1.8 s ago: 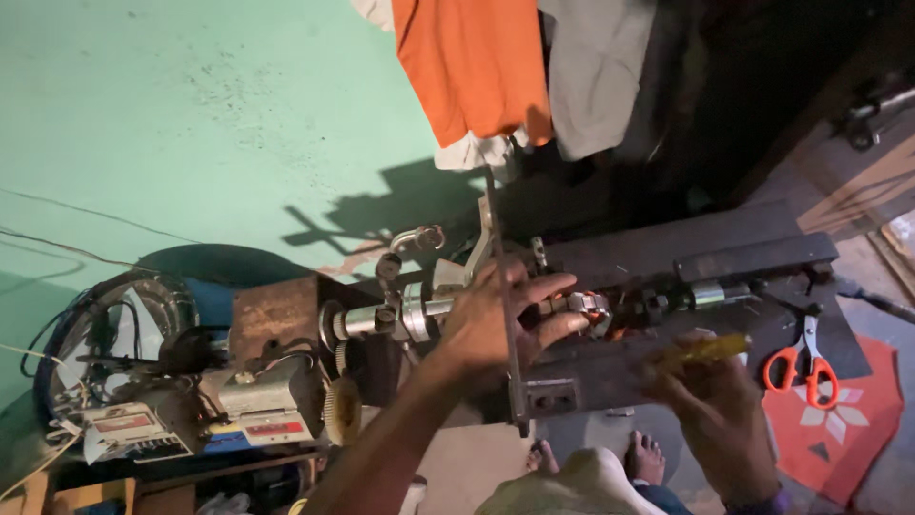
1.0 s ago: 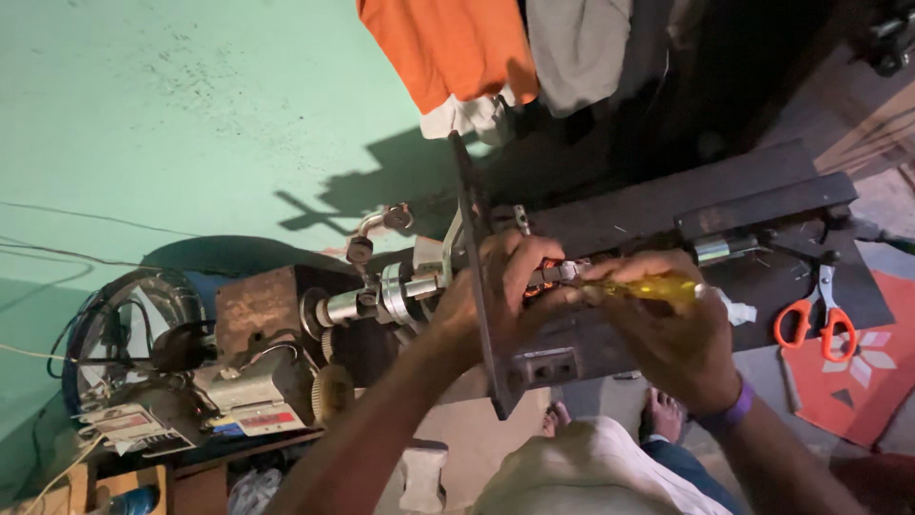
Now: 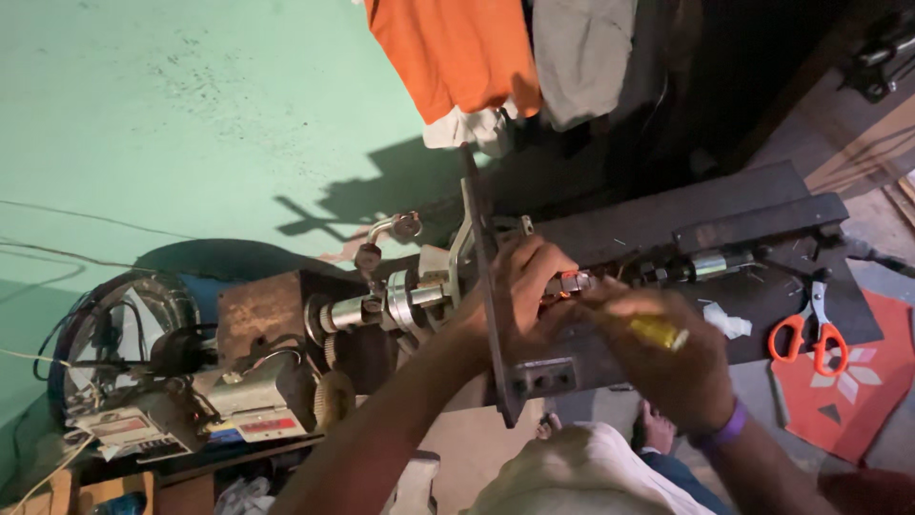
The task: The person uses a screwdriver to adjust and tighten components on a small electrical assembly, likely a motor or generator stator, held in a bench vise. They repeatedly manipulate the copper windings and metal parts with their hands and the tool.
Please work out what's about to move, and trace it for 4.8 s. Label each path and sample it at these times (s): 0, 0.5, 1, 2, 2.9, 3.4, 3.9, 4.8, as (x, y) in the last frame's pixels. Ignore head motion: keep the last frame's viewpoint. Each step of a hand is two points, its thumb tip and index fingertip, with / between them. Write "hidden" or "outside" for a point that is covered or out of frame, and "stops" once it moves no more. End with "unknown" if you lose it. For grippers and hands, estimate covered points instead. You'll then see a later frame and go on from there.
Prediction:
yellow-handled screwdriver: (638, 325) (619, 304) (650, 321) (663, 301) stops
left hand: (575, 305)/(567, 268) (565, 311)/(567, 271) (572, 318)/(574, 268) (509, 434)/(478, 372) (529, 309)/(524, 260) (551, 305)/(550, 267) (540, 305)/(542, 267) (542, 307)/(543, 267)
right hand: (595, 325)/(611, 305) (583, 319)/(602, 288) (589, 310)/(621, 304) (620, 373)/(617, 356) (572, 313)/(566, 292) (592, 322)/(566, 296) (591, 315)/(583, 303) (580, 311)/(568, 299)

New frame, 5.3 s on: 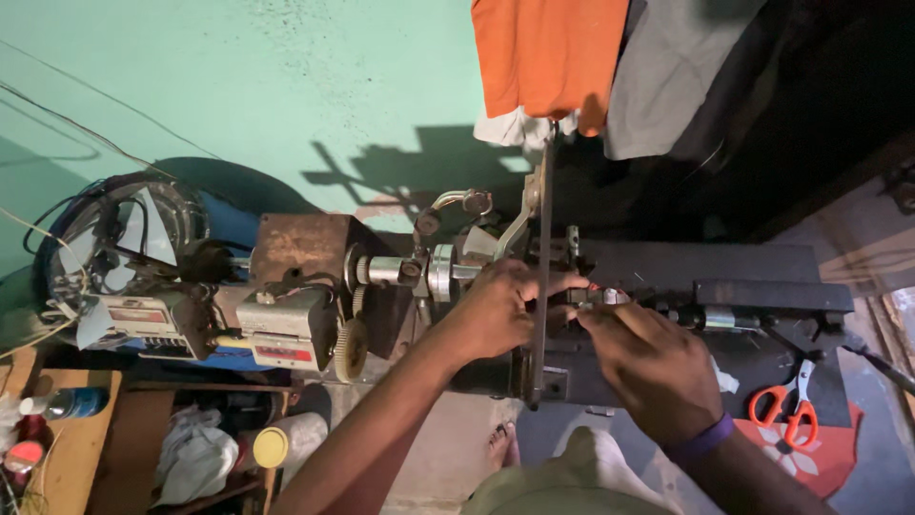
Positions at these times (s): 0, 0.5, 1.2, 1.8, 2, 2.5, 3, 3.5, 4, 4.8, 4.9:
yellow-handled screwdriver: (671, 345) (671, 345) (671, 345) (671, 345) (671, 345) (671, 345) (671, 345) (671, 345) (671, 345) (736, 350) (734, 343)
copper-wound stator: (588, 300) (589, 303) (585, 295) (586, 281) (584, 279) (580, 282) (578, 284) (580, 290) (603, 296) (615, 299) (618, 298)
small white insulation paper piece: (575, 313) (586, 310) (585, 310) (585, 293) (584, 290) (583, 293) (580, 294) hidden hidden hidden hidden
left hand: (570, 320)/(584, 280) (576, 331)/(576, 272) (569, 322)/(562, 292) (569, 309)/(560, 280) (566, 310)/(561, 279) (569, 312)/(571, 274) (574, 318)/(574, 269) (559, 308)/(575, 240) (586, 332)/(590, 277) (622, 320)/(615, 287) (622, 320)/(615, 283)
right hand: (605, 345)/(586, 312) (615, 335)/(627, 303) (597, 320)/(606, 309) (594, 300)/(603, 308) (593, 300)/(602, 305) (586, 303)/(603, 298) (582, 303)/(598, 303) (598, 306)/(592, 286) (651, 349)/(662, 333) (716, 358)/(740, 345) (702, 342)/(731, 330)

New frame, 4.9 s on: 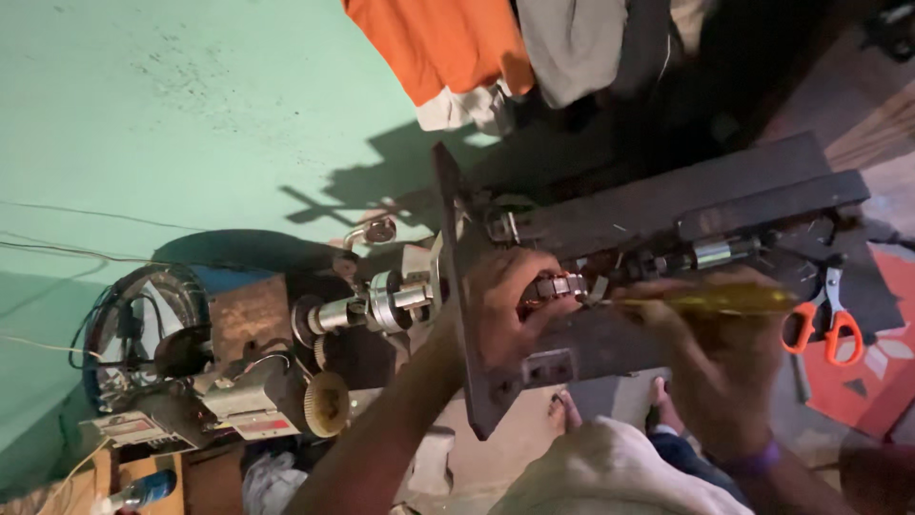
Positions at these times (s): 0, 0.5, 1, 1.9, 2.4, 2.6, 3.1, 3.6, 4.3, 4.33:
yellow-handled screwdriver: (695, 300) (641, 290) (614, 335) (583, 289) (618, 327) (680, 313) (662, 296) (663, 310) stops
copper-wound stator: (552, 289) (555, 287) (556, 290) (552, 290) (549, 296) (542, 297) (533, 294) (544, 292) (534, 306) (534, 306)
small white insulation paper piece: hidden hidden hidden hidden hidden hidden hidden (704, 290) (647, 343) (637, 352)
left hand: (570, 306)/(554, 269) (578, 318)/(558, 265) (576, 303)/(562, 267) (563, 310)/(567, 278) (562, 317)/(571, 273) (563, 333)/(555, 267) (512, 313)/(506, 271) (524, 308)/(513, 273) (465, 340)/(448, 298) (455, 361)/(439, 325)
right hand: (658, 309)/(688, 287) (603, 301)/(650, 269) (579, 328)/(630, 313) (576, 301)/(608, 284) (582, 317)/(604, 312) (627, 308)/(661, 285) (642, 316)/(656, 309) (710, 300)/(726, 295) (666, 349)/(659, 334) (659, 360)/(651, 343)

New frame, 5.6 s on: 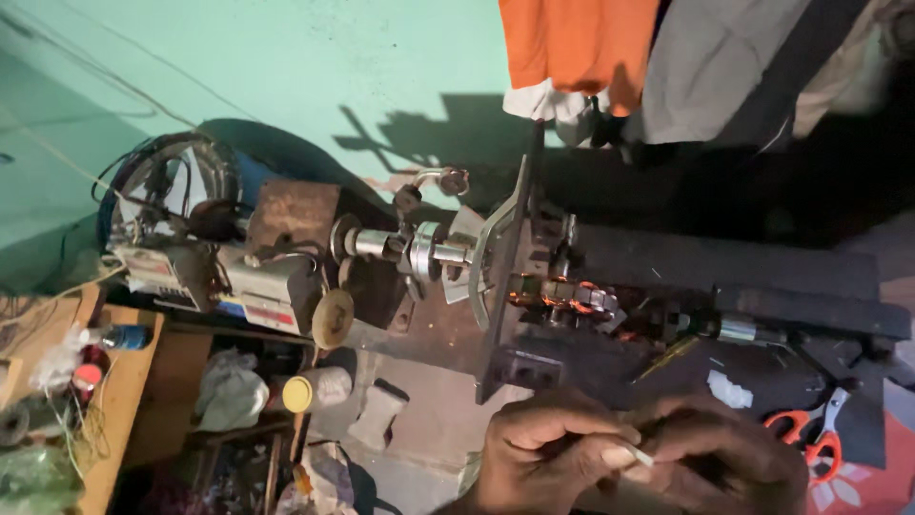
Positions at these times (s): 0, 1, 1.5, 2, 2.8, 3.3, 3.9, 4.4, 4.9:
copper-wound stator: (566, 296) (566, 296) (566, 296) (584, 288) (580, 290) (579, 290) (587, 292) (586, 289) (567, 281)
small white insulation paper piece: (642, 456) (574, 443) (565, 447) (594, 309) (576, 298) (577, 298) (578, 295) (573, 291) (551, 289)
left hand: (621, 451)/(629, 432) (556, 439)/(571, 420) (565, 428)/(558, 410) (552, 303)/(575, 254) (556, 302)/(575, 276) (562, 303)/(584, 270) (564, 304)/(578, 275) (547, 311)/(574, 273) (537, 290)/(547, 243)
right hand: (654, 471)/(655, 442) (613, 501)/(589, 477) (581, 443)/(582, 434) (601, 330)/(600, 317) (586, 335)/(581, 303) (586, 343)/(579, 305) (583, 338)/(577, 296) (586, 348)/(579, 293) (571, 326)/(579, 299)

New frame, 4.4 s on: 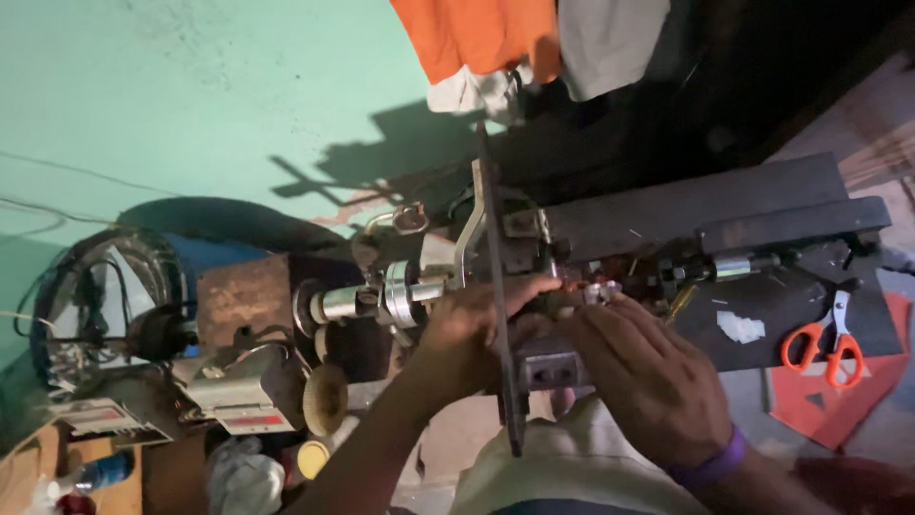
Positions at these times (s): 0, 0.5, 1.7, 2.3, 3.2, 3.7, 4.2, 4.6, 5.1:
yellow-handled screwdriver: (678, 303) (678, 303) (678, 303) (678, 303) (678, 303) (678, 303) (679, 310) (658, 317) (708, 353)
copper-wound stator: (575, 299) (559, 298) (544, 303) (546, 300) (548, 304) (546, 299) (572, 299) (562, 313) (575, 311)
small white insulation paper piece: (565, 312) (542, 315) (547, 321) (550, 317) (568, 304) hidden hidden hidden hidden
left hand: (545, 338)/(558, 288) (527, 321)/(522, 268) (535, 341)/(517, 301) (535, 321)/(516, 304) (544, 359)/(535, 292) (538, 352)/(528, 293) (548, 333)/(547, 292) (538, 334)/(531, 301) (546, 333)/(532, 301)
right hand: (597, 365)/(572, 314) (574, 345)/(574, 319) (558, 338)/(574, 299) (561, 315)/(573, 319) (558, 312)/(577, 311) (553, 315)/(573, 318) (666, 348)/(694, 313) (652, 340)/(686, 306) (678, 364)/(681, 358)

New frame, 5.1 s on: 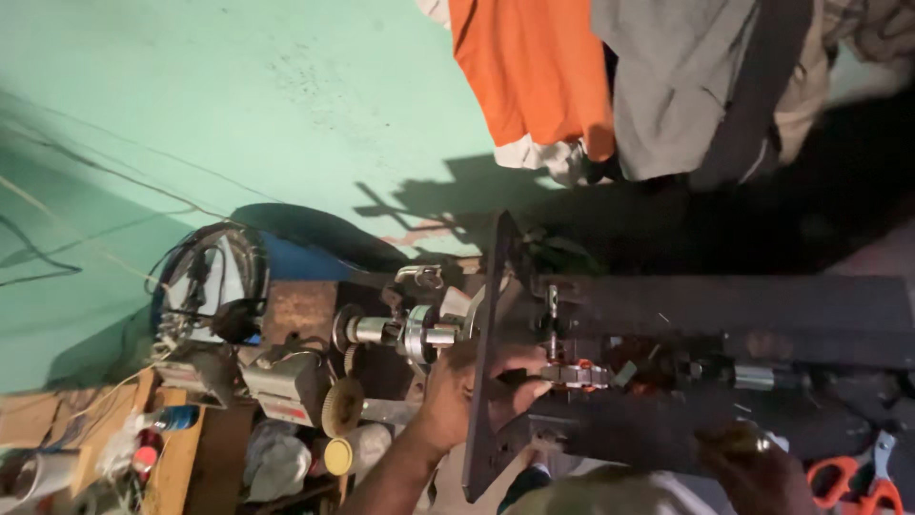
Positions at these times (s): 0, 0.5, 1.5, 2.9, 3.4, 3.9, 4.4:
yellow-handled screwdriver: (732, 443) (697, 444) (591, 446) (575, 433) (573, 416) (574, 421) (607, 455)
copper-wound stator: (566, 376) (573, 384) (572, 380) (583, 378) (583, 374) (593, 375) (583, 371)
left hand: (540, 390)/(532, 359) (556, 412)/(556, 368) (555, 404)/(563, 365) (557, 393)/(563, 362) (554, 391)/(566, 359) (561, 390)/(573, 359) (562, 393)/(564, 342)
right hand: (700, 447)/(705, 442) outside/(718, 485) (575, 456)/(594, 435) (556, 446)/(575, 413) (543, 455)/(560, 411) (562, 412)/(567, 416) (603, 460)/(618, 450)

